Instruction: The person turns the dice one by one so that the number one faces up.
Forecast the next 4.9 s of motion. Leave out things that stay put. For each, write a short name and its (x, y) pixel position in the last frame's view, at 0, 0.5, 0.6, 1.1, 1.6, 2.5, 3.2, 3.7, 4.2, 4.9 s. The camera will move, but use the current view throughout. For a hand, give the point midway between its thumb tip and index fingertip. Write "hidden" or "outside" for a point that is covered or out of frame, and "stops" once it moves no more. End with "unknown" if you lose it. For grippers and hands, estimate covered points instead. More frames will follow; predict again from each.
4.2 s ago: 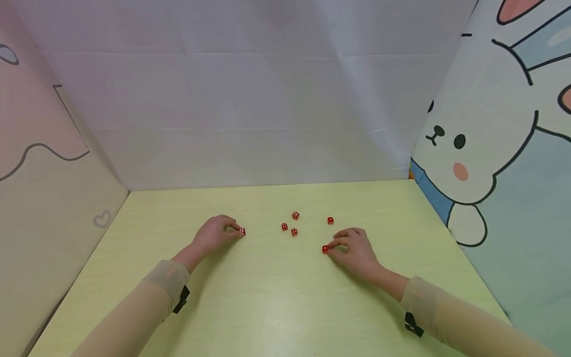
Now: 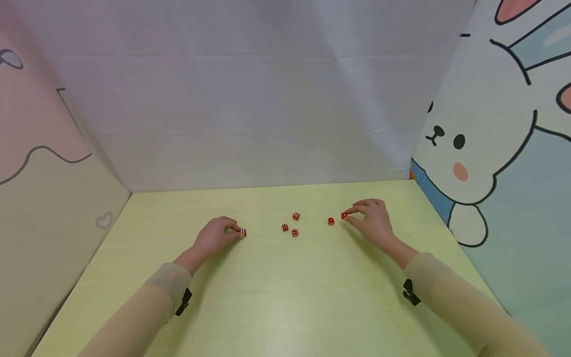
right hand: (345, 217) (339, 221) (339, 221) (340, 221) (340, 221) (349, 212) (347, 218) (334, 224) (316, 226) (300, 231)

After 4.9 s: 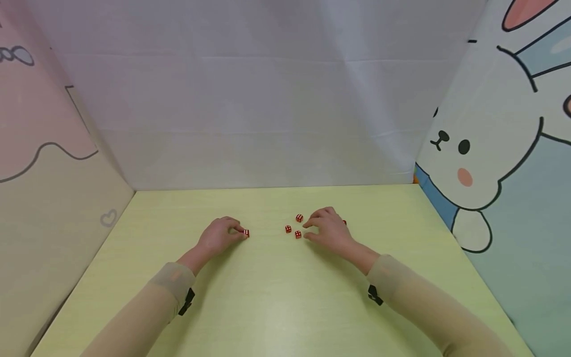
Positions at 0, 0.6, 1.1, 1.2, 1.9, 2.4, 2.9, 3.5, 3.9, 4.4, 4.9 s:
red die with white pips: (298, 234) (298, 234) (298, 234) (298, 234) (300, 231) (329, 228) (341, 250) (328, 252) stops
right hand: (303, 232) (299, 234) (297, 234) (297, 234) (301, 233) (329, 232) (341, 253) (329, 254) stops

